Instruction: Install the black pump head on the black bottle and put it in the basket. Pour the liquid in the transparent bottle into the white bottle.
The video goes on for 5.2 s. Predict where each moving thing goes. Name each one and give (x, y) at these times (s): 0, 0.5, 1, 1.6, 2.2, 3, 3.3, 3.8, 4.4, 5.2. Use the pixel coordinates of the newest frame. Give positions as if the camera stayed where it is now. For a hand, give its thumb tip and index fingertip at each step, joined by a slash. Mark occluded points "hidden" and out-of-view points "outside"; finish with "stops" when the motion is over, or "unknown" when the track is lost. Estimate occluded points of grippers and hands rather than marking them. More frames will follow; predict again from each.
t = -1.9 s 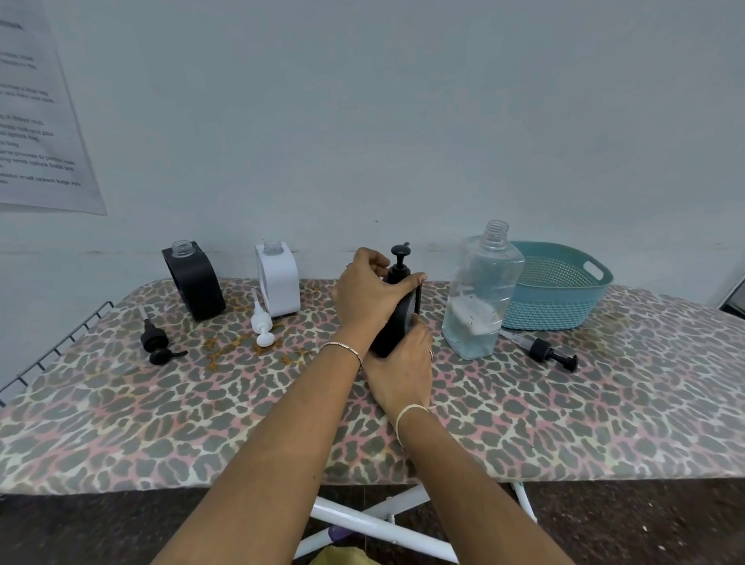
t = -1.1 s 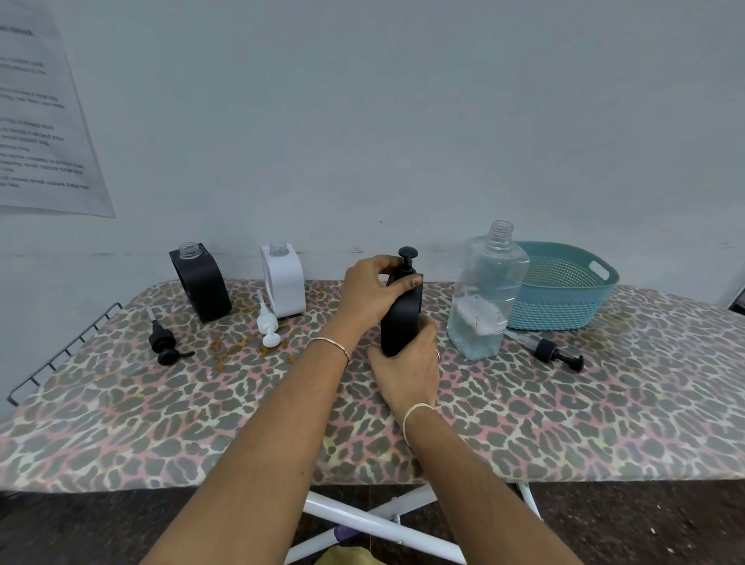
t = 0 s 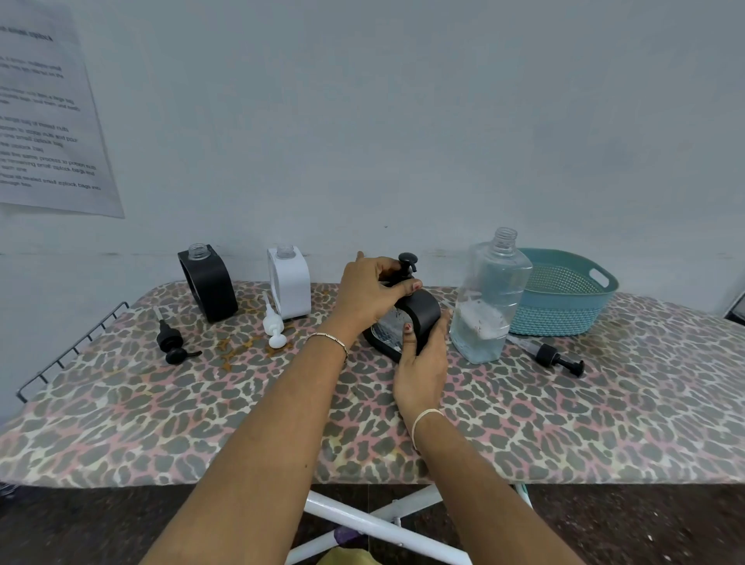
black dispenser bottle: (405, 323) (403, 322) (412, 335) (557, 344) (622, 265) (593, 267) (588, 278) (592, 279) (574, 278) (574, 278)
black pump head: (405, 267) (402, 266) (409, 276) (561, 268) (622, 200) (594, 222) (585, 245) stops
left hand: (421, 280)/(408, 269) (418, 283)/(407, 271) (428, 294)/(418, 282) (591, 296)/(560, 277) (636, 215)/(613, 220) (604, 232)/(586, 226) (594, 256)/(578, 249) (584, 255)/(568, 259) (578, 292)/(575, 279) (337, 303)/(318, 288)
right hand: (409, 323)/(448, 309) (407, 321)/(444, 307) (397, 342)/(426, 325) (546, 339)/(580, 342) (608, 261)/(645, 254) (582, 264)/(612, 249) (581, 272)/(605, 270) (581, 275)/(605, 266) (573, 323)/(605, 307) (395, 344)/(396, 339)

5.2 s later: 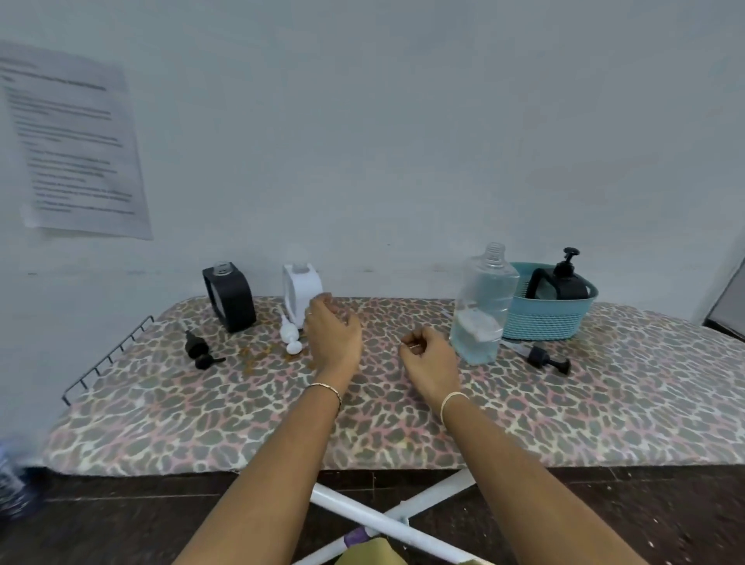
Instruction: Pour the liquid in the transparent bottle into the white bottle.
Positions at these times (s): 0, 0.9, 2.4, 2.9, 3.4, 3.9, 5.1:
white dispenser bottle: (302, 291) (307, 285) (384, 314) stops
large transparent bottle: (484, 306) (484, 306) (484, 306) (469, 294) (455, 303) (456, 301) (457, 289)
left hand: (349, 311)/(331, 298) (324, 293)/(271, 263) (396, 330)/(368, 302) stops
right hand: (401, 347)/(402, 343) (382, 349)/(380, 343) (460, 310)/(533, 289) (450, 309)/(485, 288) (460, 326)/(448, 273) (460, 323)/(442, 269) (471, 308)/(440, 260)

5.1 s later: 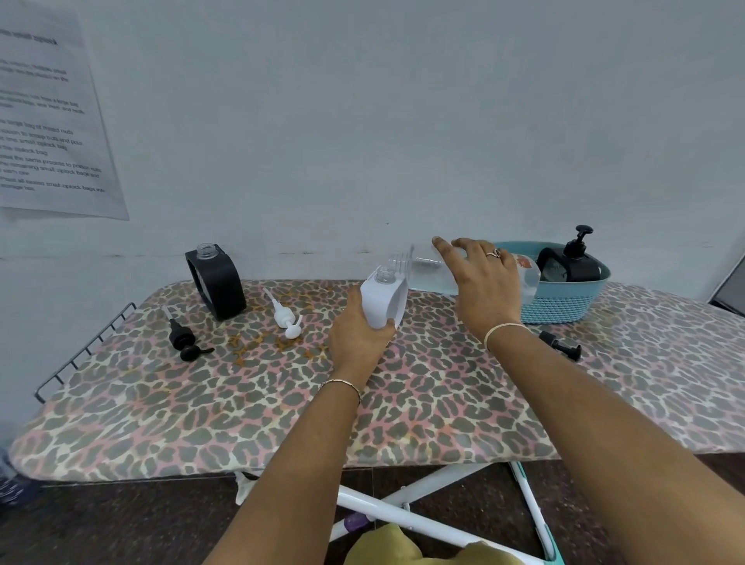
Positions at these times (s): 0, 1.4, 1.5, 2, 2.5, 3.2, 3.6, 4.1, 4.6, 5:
large transparent bottle: (463, 273) (465, 265) (465, 266) (465, 264) (465, 262) (465, 261) stops
left hand: (393, 318)/(363, 290) (393, 320)/(366, 288) (393, 320)/(366, 289) (395, 325)/(366, 288) (395, 339)/(363, 282) (395, 338)/(361, 281) (394, 338)/(362, 283) stops
right hand: (478, 292)/(445, 241) (478, 282)/(442, 236) (478, 282)/(442, 236) (480, 282)/(443, 236) (481, 282)/(444, 238) (480, 280)/(442, 235) (481, 280)/(443, 235) (481, 280)/(442, 235) (478, 275)/(440, 232) (479, 271)/(440, 231)

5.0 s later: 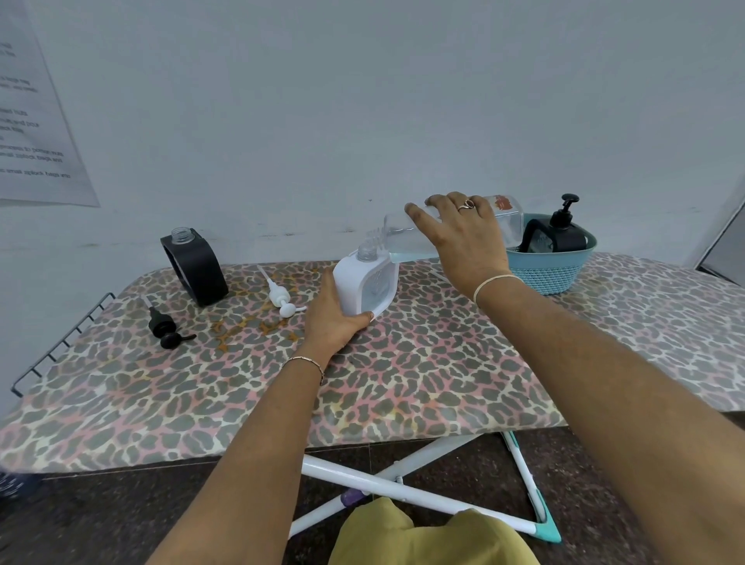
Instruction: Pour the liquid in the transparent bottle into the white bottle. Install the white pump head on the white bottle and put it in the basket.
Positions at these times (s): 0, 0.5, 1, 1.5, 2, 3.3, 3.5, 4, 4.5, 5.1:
white pump head: (279, 296) (279, 296) (279, 296) (279, 296) (279, 296) (279, 296) (279, 296) (279, 296) (279, 301) (275, 191)
large transparent bottle: (446, 230) (446, 230) (446, 231) (447, 235) (434, 250) (449, 251) stops
left hand: (374, 315)/(341, 268) (373, 314)/(340, 270) (373, 314)/(341, 270) (372, 313)/(341, 269) (372, 313)/(344, 269) (378, 317)/(337, 272) (362, 319)/(314, 273) (250, 301)/(269, 272) (272, 303)/(291, 283) (281, 191)/(285, 186)
right hand: (462, 244)/(421, 205) (462, 246)/(421, 206) (460, 246)/(420, 205) (460, 249)/(422, 206) (436, 274)/(441, 222) (414, 287)/(480, 256) (373, 298)/(434, 269) (336, 312)/(399, 258) (334, 312)/(397, 259) (334, 312)/(392, 271)

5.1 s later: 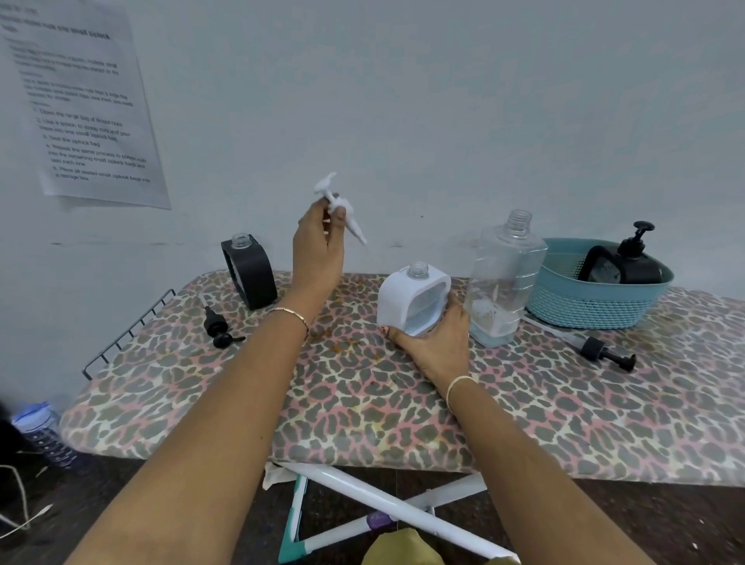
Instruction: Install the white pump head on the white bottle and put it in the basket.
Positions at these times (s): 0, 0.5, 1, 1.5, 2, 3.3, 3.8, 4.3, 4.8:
white pump head: (338, 204) (393, 178) (408, 221) (415, 256) (416, 264) (416, 259) stops
left hand: (340, 204)/(343, 199) (393, 179)/(399, 174) (408, 220)/(413, 216) (434, 266)/(418, 259) (401, 264)/(414, 256) (435, 267)/(410, 261) (426, 268)/(414, 262) (429, 272)/(408, 263) (433, 270)/(403, 270)
right hand: (381, 328)/(441, 290) (383, 324)/(452, 289) (387, 321)/(441, 298) (388, 318)/(438, 305) (392, 317)/(436, 308) (393, 317)/(439, 305) stops

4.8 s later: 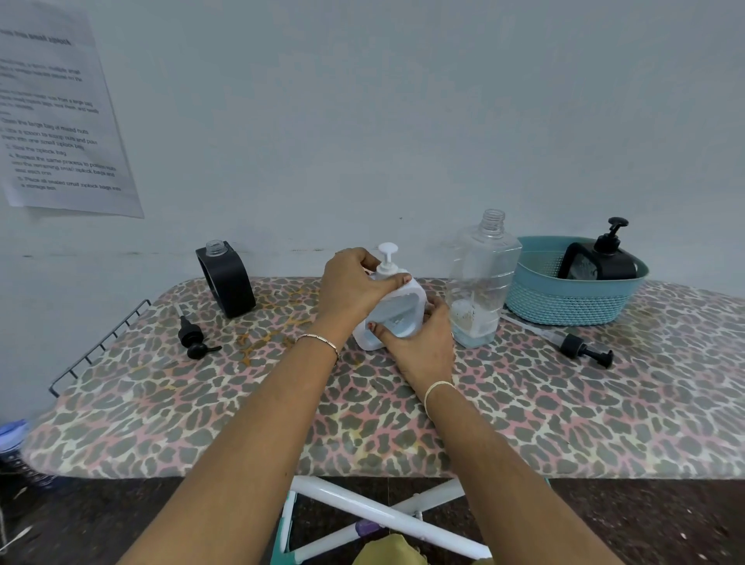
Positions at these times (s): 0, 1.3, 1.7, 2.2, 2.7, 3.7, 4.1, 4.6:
white dispenser bottle: (391, 311) (386, 310) (385, 312) (390, 310) (392, 320) (611, 278) (608, 227) (588, 258)
white pump head: (388, 260) (387, 261) (387, 261) (389, 260) (387, 264) (608, 205) (613, 167) (579, 218)
left hand: (409, 273)/(380, 273) (403, 269)/(380, 283) (406, 270)/(382, 275) (406, 269)/(384, 274) (405, 276)/(382, 274) (642, 216)/(595, 215) (637, 174)/(602, 176) (597, 225)/(573, 227)
right hand: (370, 324)/(420, 303) (350, 341)/(391, 292) (351, 342)/(393, 290) (357, 339)/(394, 290) (368, 352)/(390, 302) (628, 283)/(619, 261) (602, 231)/(610, 221) (588, 253)/(596, 252)

